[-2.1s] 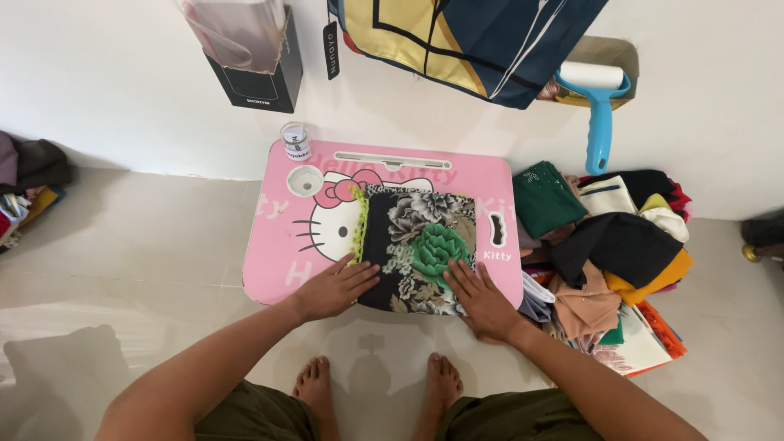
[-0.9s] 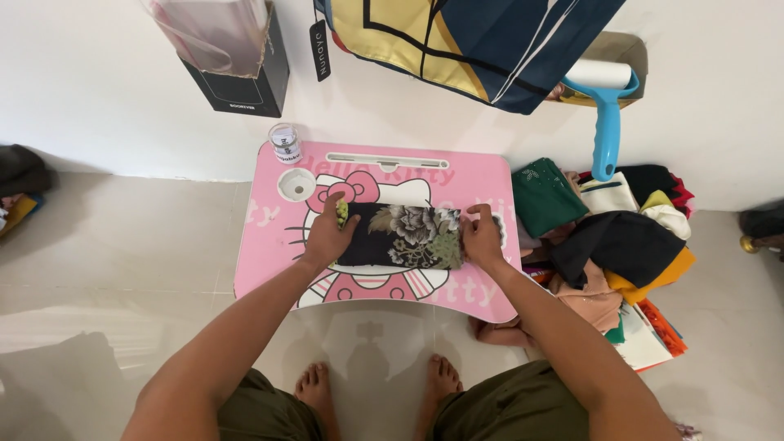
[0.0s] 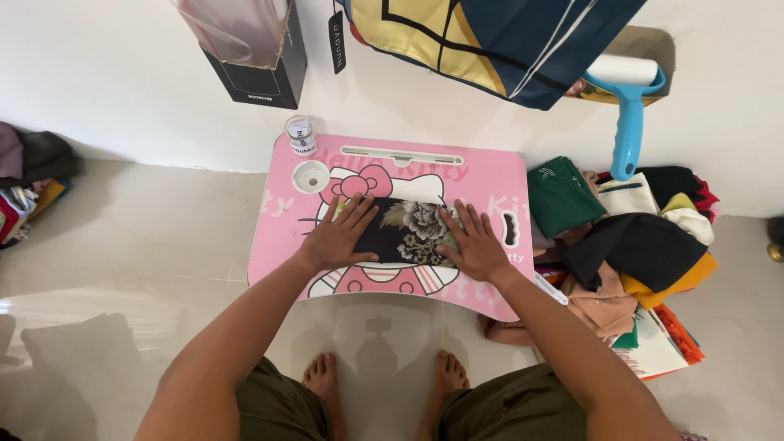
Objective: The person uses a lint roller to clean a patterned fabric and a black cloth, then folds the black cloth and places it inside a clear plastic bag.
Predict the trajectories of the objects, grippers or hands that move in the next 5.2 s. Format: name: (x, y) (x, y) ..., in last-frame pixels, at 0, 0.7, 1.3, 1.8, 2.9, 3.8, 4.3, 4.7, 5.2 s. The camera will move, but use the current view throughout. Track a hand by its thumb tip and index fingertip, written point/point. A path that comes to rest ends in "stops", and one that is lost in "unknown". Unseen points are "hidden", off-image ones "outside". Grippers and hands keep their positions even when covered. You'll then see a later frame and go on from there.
black floral cloth with green trim: (399, 230) (412, 214) (410, 206) (419, 208) (401, 215) (412, 218) (409, 220) (404, 219) (414, 220)
blue lint roller: (626, 94) (626, 94) (626, 94) (716, 62) (439, 222) (488, 215) (418, 226) (429, 226) (441, 202)
left hand: (381, 259)/(378, 208) (357, 235)/(357, 238) (371, 244)/(376, 217) (364, 241)/(374, 216) (376, 230)/(382, 208) (376, 227)/(375, 209) (367, 214)/(365, 191) (370, 220)/(371, 194) (380, 231)/(378, 212)
right hand: (435, 248)/(440, 211) (463, 250)/(468, 247) (655, 130)/(637, 134) (691, 116)/(726, 88) (460, 232)/(458, 214) (506, 225)/(504, 210) (440, 235)/(432, 218) (450, 235)/(446, 219) (460, 210)/(459, 194)

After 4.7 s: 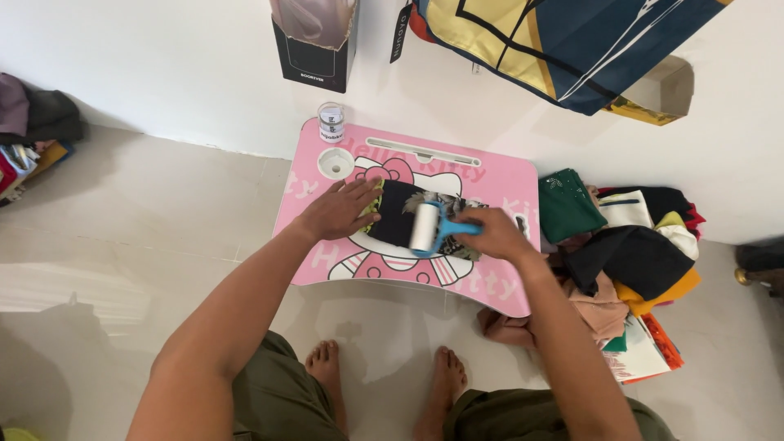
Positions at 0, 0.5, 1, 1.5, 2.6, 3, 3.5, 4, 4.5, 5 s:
black floral cloth with green trim: (414, 219) (422, 221) (426, 218) (431, 220) (430, 226) (431, 243) (427, 240) (421, 238) stops
blue lint roller: (439, 228) (453, 206) (500, 227) (643, 178) (667, 127) stops
left hand: (382, 217)/(383, 192) (389, 229)/(387, 211) (386, 222)/(381, 210) (394, 232)/(386, 206) (375, 243)/(390, 228) (378, 234)/(386, 213) (391, 225)/(384, 214) (389, 228)/(376, 239) (383, 212)/(368, 233) (380, 204)/(367, 209)
right hand: (458, 238)/(454, 223) (470, 216)/(468, 200) (517, 238)/(518, 224) (638, 203)/(644, 203) (455, 279)/(460, 245) (495, 257)/(488, 251) (472, 239)/(485, 219) (454, 247)/(467, 225) stops

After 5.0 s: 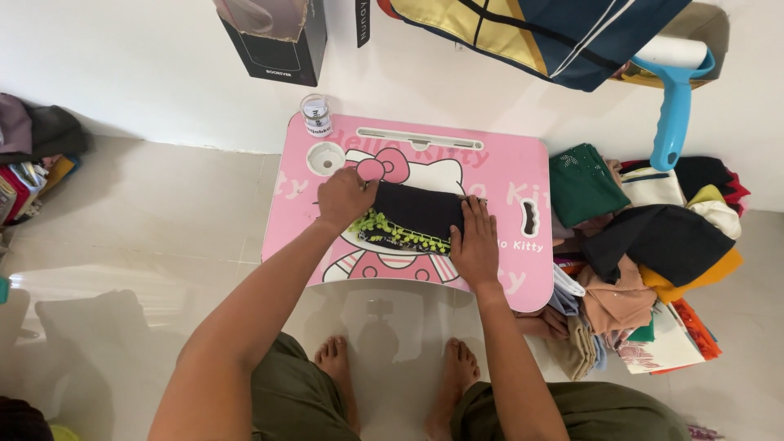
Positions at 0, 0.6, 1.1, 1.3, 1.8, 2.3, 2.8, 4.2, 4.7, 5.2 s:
blue lint roller: (674, 78) (674, 78) (674, 78) (674, 78) (674, 78) (660, 54) (539, 185) (496, 207) (375, 191) (474, 219)
left hand: (373, 184)/(361, 190) (374, 179)/(363, 174) (381, 236)/(373, 220) (392, 256)/(407, 218) (368, 247)/(389, 217) (384, 261)/(401, 231) (387, 266)/(392, 239) (363, 269)/(377, 240) (372, 260)/(371, 245) (372, 243)/(385, 217)
right hand: (452, 226)/(462, 203) (452, 228)/(461, 203) (448, 225)/(461, 200) (436, 228)/(459, 197) (552, 199)/(546, 193) (663, 76)/(669, 69) (572, 206)/(571, 178) (516, 229)/(512, 207) (398, 201)/(392, 183) (495, 243)/(496, 225)

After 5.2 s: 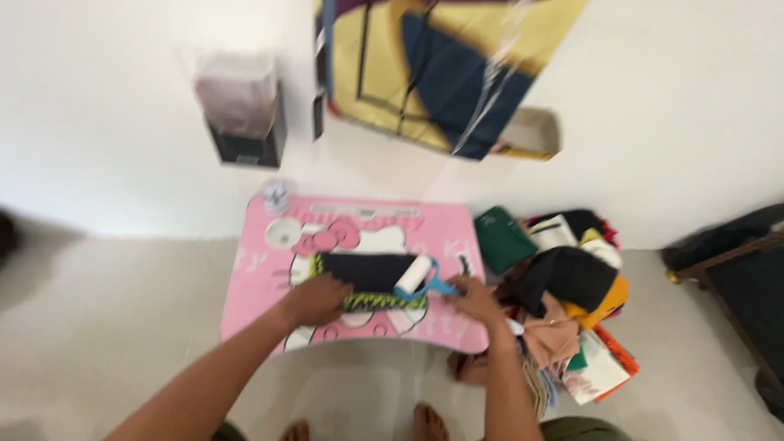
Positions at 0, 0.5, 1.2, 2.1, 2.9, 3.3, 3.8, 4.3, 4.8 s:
black floral cloth with green trim: (365, 279) (373, 283) (368, 287) (373, 310) (380, 279) (378, 276) (372, 298) (373, 282) (378, 287)
blue lint roller: (425, 281) (589, 217) (530, 162) (518, 162) stops
left hand: (341, 312)/(350, 288) (345, 313)/(358, 285) (337, 317)/(351, 292) (353, 335)/(367, 315) (361, 279)/(348, 249) (344, 350)/(364, 295) (351, 334)/(352, 322) (351, 292)/(346, 306) (355, 282)/(349, 292)
right hand: (445, 298)/(443, 284) (572, 231)/(577, 233) (527, 176)/(544, 180) (373, 361)/(360, 348) (400, 240)/(410, 247) (380, 365)/(374, 298) (403, 354)/(385, 324) (377, 311)/(401, 277) (392, 293)/(403, 305)

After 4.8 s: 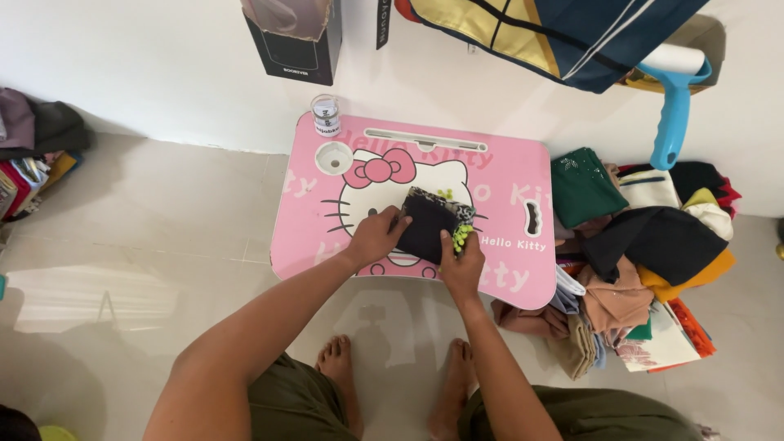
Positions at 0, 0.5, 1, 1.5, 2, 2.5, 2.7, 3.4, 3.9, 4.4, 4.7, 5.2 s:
black floral cloth with green trim: (432, 225) (431, 231) (426, 233) (422, 235) (419, 221) (416, 219) (419, 222) (433, 220) (428, 227) stops
blue lint roller: (675, 85) (675, 85) (675, 85) (675, 85) (675, 85) (675, 85) (675, 85) (667, 67) (439, 233) (439, 239) (454, 265) (496, 210)
left hand: (408, 218)/(400, 226) (407, 220)/(396, 226) (408, 221)/(406, 198) (405, 229)/(411, 201) (414, 236)/(406, 204) (403, 230)/(387, 205) (404, 232)/(387, 208) (421, 243)/(417, 208) (423, 250)/(401, 206) (426, 262)/(404, 212) stops
right hand: (448, 233)/(458, 247) (449, 237)/(460, 245) (444, 233)/(450, 209) (438, 230)/(445, 209) (420, 214)/(423, 190) (424, 204)/(429, 182) (424, 208)/(427, 189) (647, 93)/(680, 66) (451, 258)/(451, 236) (451, 263)/(449, 243) (466, 289)/(467, 267) (500, 235)/(511, 215)

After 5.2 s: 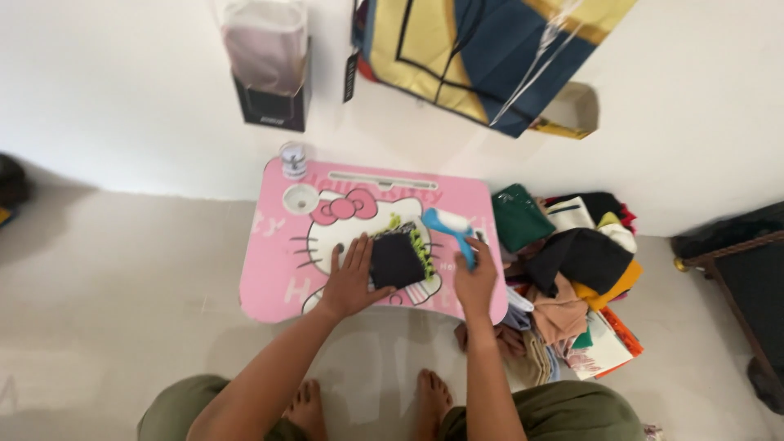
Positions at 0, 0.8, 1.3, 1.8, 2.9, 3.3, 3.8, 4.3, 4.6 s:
black floral cloth with green trim: (399, 256) (387, 264) (389, 267) (387, 278) (387, 260) stops
blue lint roller: (454, 232) (573, 116) (569, 145) stops
left hand: (395, 290)/(372, 242) (383, 295)/(357, 244) (371, 317)/(387, 276) (374, 308)/(378, 289) (385, 276)/(378, 247) (388, 278)/(377, 249) (274, 176)/(279, 177) (264, 173)/(267, 169) (269, 173)/(273, 170)
right hand: (460, 255)/(467, 237) (565, 140)/(578, 123) (562, 213)/(564, 211) (384, 330)/(388, 281) (398, 259)/(393, 235) (396, 266)/(393, 241) (398, 288)/(380, 256) (400, 259)/(391, 236) (407, 259)/(398, 235)

